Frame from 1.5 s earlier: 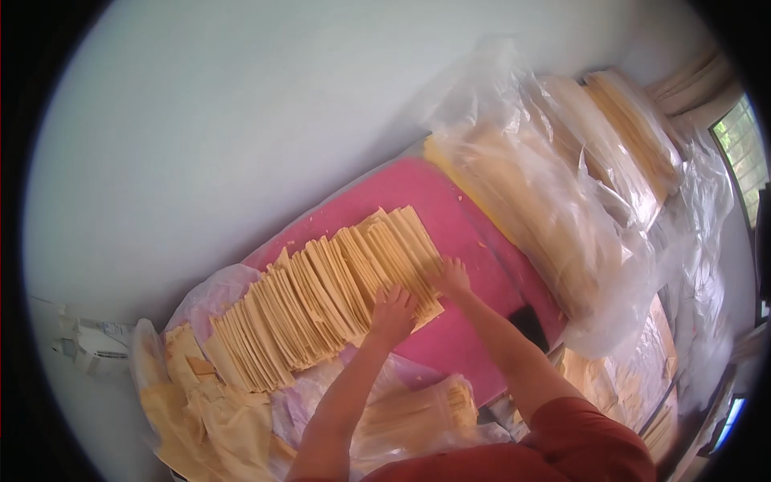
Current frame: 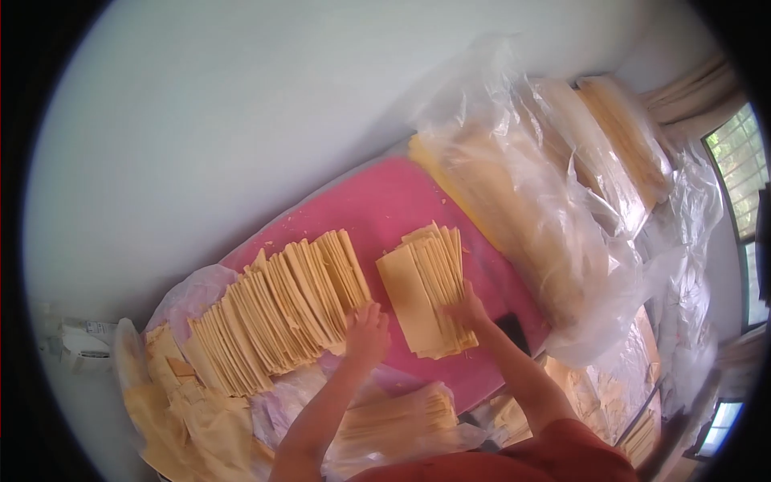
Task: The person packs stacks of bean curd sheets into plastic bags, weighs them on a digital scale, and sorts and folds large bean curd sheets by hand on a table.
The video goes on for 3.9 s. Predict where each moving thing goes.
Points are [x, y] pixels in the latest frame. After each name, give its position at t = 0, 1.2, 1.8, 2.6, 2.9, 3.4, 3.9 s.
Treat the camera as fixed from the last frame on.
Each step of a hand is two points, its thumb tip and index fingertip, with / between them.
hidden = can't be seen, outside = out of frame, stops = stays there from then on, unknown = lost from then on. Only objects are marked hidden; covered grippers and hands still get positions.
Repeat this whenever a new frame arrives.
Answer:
clear plastic bag of bean curd sheets: [398, 428] [398, 428] [398, 428] [398, 428] [398, 428] [417, 443] [399, 442]
thick stack of folded bean curd sheets: [418, 295] [406, 310] [402, 321] [406, 357] [423, 371] [513, 377] [505, 456]
small stack of folded bean curd sheets: [448, 280] [430, 309] [441, 290] [439, 273] stops
left hand: [387, 332]/[385, 317] [412, 327]/[397, 308] [400, 331]/[383, 314] [394, 379]/[389, 350] [419, 386]/[417, 362] [459, 454]/[480, 416] outside
right hand: [442, 308]/[459, 281] [433, 309]/[438, 295] [445, 300]/[455, 281] [433, 378]/[432, 336] [439, 380]/[439, 352] [529, 390]/[533, 365] [521, 463]/[516, 438]

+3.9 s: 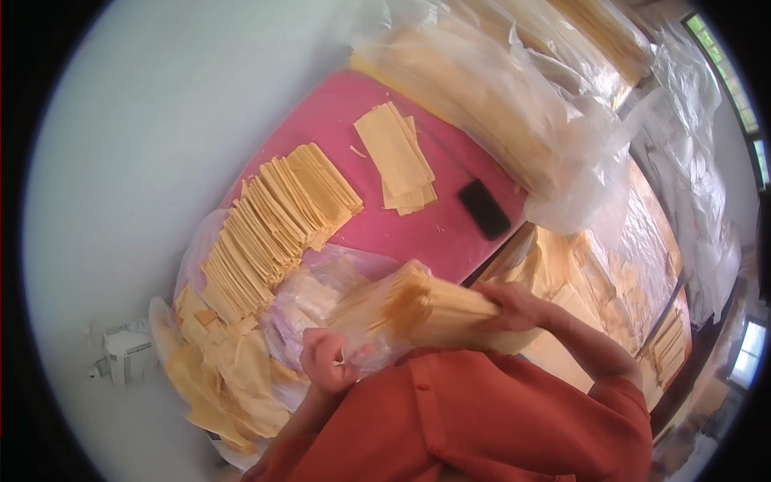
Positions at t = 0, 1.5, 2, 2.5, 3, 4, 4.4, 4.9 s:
clear plastic bag of bean curd sheets: [371, 319] [354, 349] [376, 332] [379, 347] [334, 384] [502, 375] [616, 399] [610, 430]
left hand: [359, 349]/[348, 349] [376, 365]/[385, 327] [379, 411]/[397, 363] [317, 447]/[343, 399] [213, 431]/[240, 400] [495, 443]/[507, 418] [588, 437]/[598, 417] [604, 460]/[614, 444]
right hand: [481, 327]/[471, 294] [377, 367]/[373, 364] [434, 271]/[438, 261] [425, 285]/[427, 282] [419, 348]/[399, 336] [523, 410]/[499, 415] [620, 422]/[609, 431] [615, 441]/[617, 430]

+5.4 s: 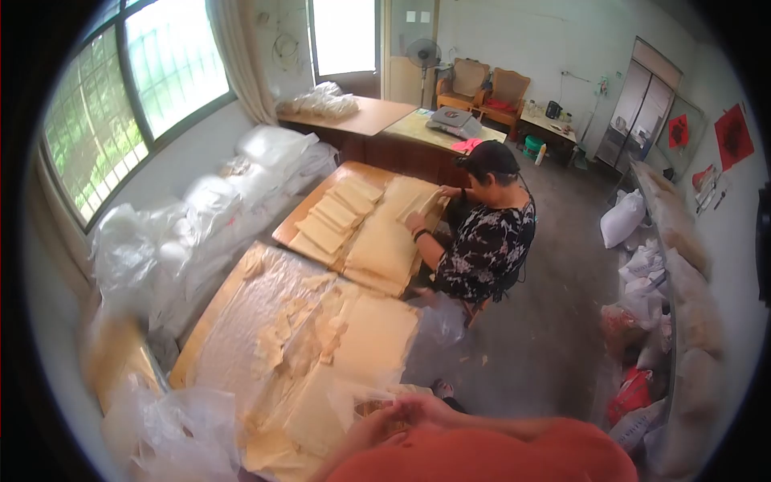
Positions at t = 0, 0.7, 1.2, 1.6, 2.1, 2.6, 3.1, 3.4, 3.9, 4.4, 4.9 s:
clear plastic bag of bean curd sheets: [385, 400] [570, 286] [617, 302] [632, 283] [624, 222] [583, 158] [546, 122] [517, 103] [468, 99] [456, 112] [459, 110]
left hand: [403, 433]/[405, 411] [546, 302]/[543, 295] [589, 255]/[586, 255] [615, 237]/[614, 235] [607, 207]/[603, 207] [558, 171]/[555, 178] [542, 128]/[544, 129] [517, 112]/[518, 110] [471, 105]/[468, 103] [460, 119]/[458, 121] [465, 115]/[459, 121]
right hand: [399, 399]/[391, 408] [574, 303]/[573, 304] [628, 320]/[627, 322] [642, 301]/[638, 302] [630, 230]/[630, 230] [592, 159]/[591, 160] [558, 110]/[556, 111] [536, 95]/[534, 96] [491, 105]/[488, 106] [495, 114]/[490, 113] [497, 115]/[495, 118]

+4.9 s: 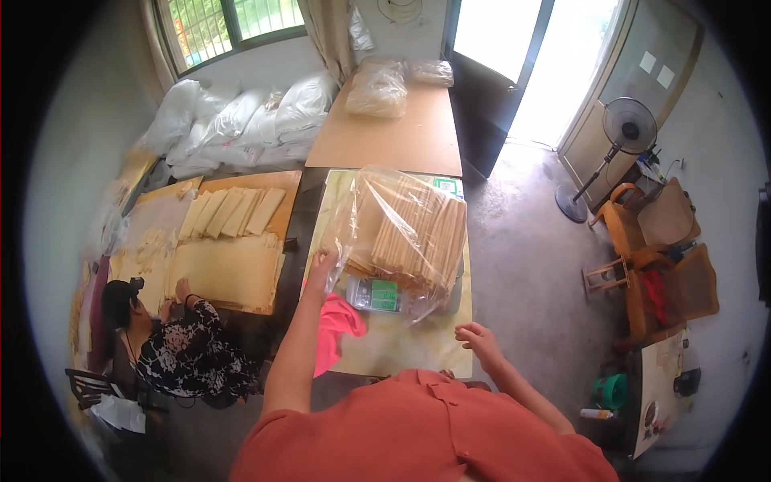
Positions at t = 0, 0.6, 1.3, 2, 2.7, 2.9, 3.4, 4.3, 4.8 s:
thin bundle of folded bean curd sheets: hidden hidden hidden hidden [383, 224] [379, 228] [380, 236] [390, 238] [351, 326]
left hand: [332, 253]/[330, 251] [299, 250]/[312, 253] [343, 300]/[344, 297] [378, 255]/[372, 242] [367, 252]/[366, 253] [363, 263]/[359, 257] [376, 272]/[371, 265] [386, 271]/[381, 263] [312, 359]/[321, 344]
right hand: [462, 331]/[457, 330] [455, 315]/[452, 314] [434, 338]/[430, 339] [450, 350]/[445, 351] [447, 350]/[442, 351] [446, 352]/[442, 353] [415, 334]/[417, 321] [405, 272]/[414, 276] [389, 321]/[388, 323]

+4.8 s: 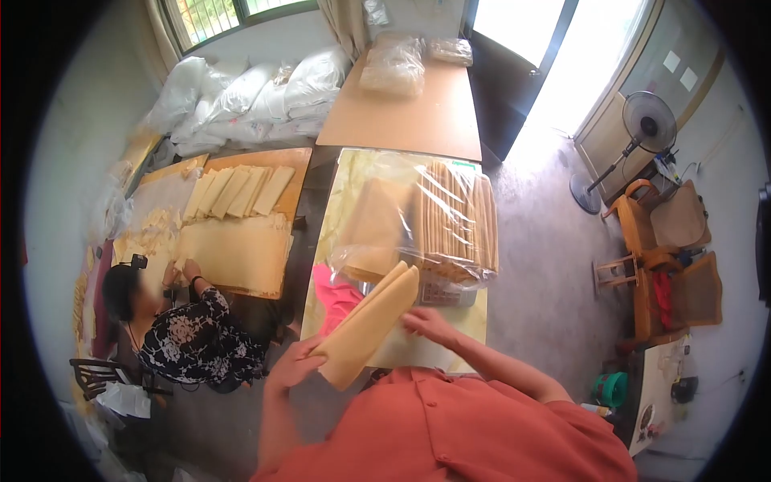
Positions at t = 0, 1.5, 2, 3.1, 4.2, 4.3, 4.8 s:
thin bundle of folded bean curd sheets: [367, 325] [322, 347] [266, 403] [130, 435] [96, 307] [92, 291] [86, 274]
left hand: [325, 361]/[334, 345] [333, 363]/[322, 348] [283, 417]/[275, 405] [135, 441]/[132, 436] [96, 319]/[100, 316] [92, 304]/[94, 302] [85, 280]/[85, 280]
right hand: [405, 317]/[403, 318] [373, 367]/[361, 350] [308, 423]/[298, 402] [140, 435]/[143, 431] [95, 315]/[97, 314] [91, 300]/[94, 300] [96, 273]/[100, 274]

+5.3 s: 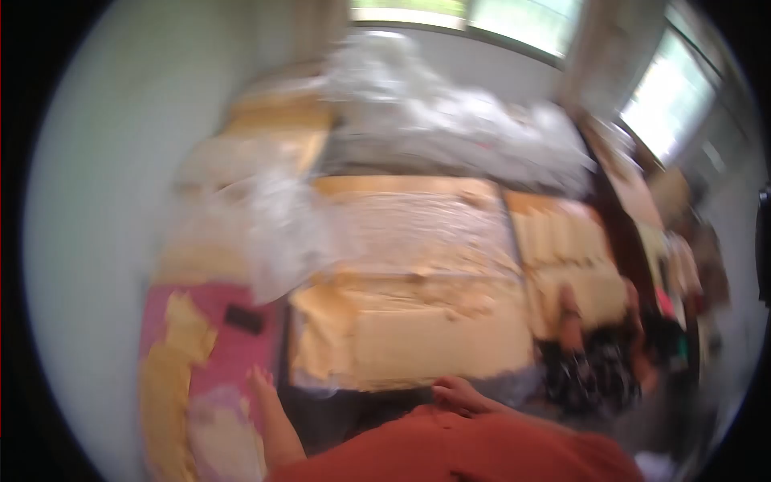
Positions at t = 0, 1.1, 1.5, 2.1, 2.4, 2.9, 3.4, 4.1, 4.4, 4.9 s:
clear plastic bag of bean curd sheets: [682, 273] [682, 273] [682, 273] [682, 273] [682, 273] [682, 273] [683, 271] [698, 268] [711, 281] [712, 305]
left hand: [252, 366]/[252, 366] [597, 442]/[594, 440] [624, 447]/[622, 446] [660, 421]/[659, 419] [680, 399]/[679, 398] [688, 327]/[686, 323] [678, 293]/[678, 288] [706, 274]/[705, 273] [724, 273]/[723, 272] [720, 299]/[718, 297]
right hand: [436, 390]/[433, 390] [594, 467]/[590, 464] [628, 463]/[625, 460] [657, 435]/[653, 434] [669, 421]/[666, 421] [687, 365]/[684, 365] [698, 306]/[695, 306] [707, 284]/[705, 287] [724, 282]/[723, 286] [722, 301]/[721, 303]

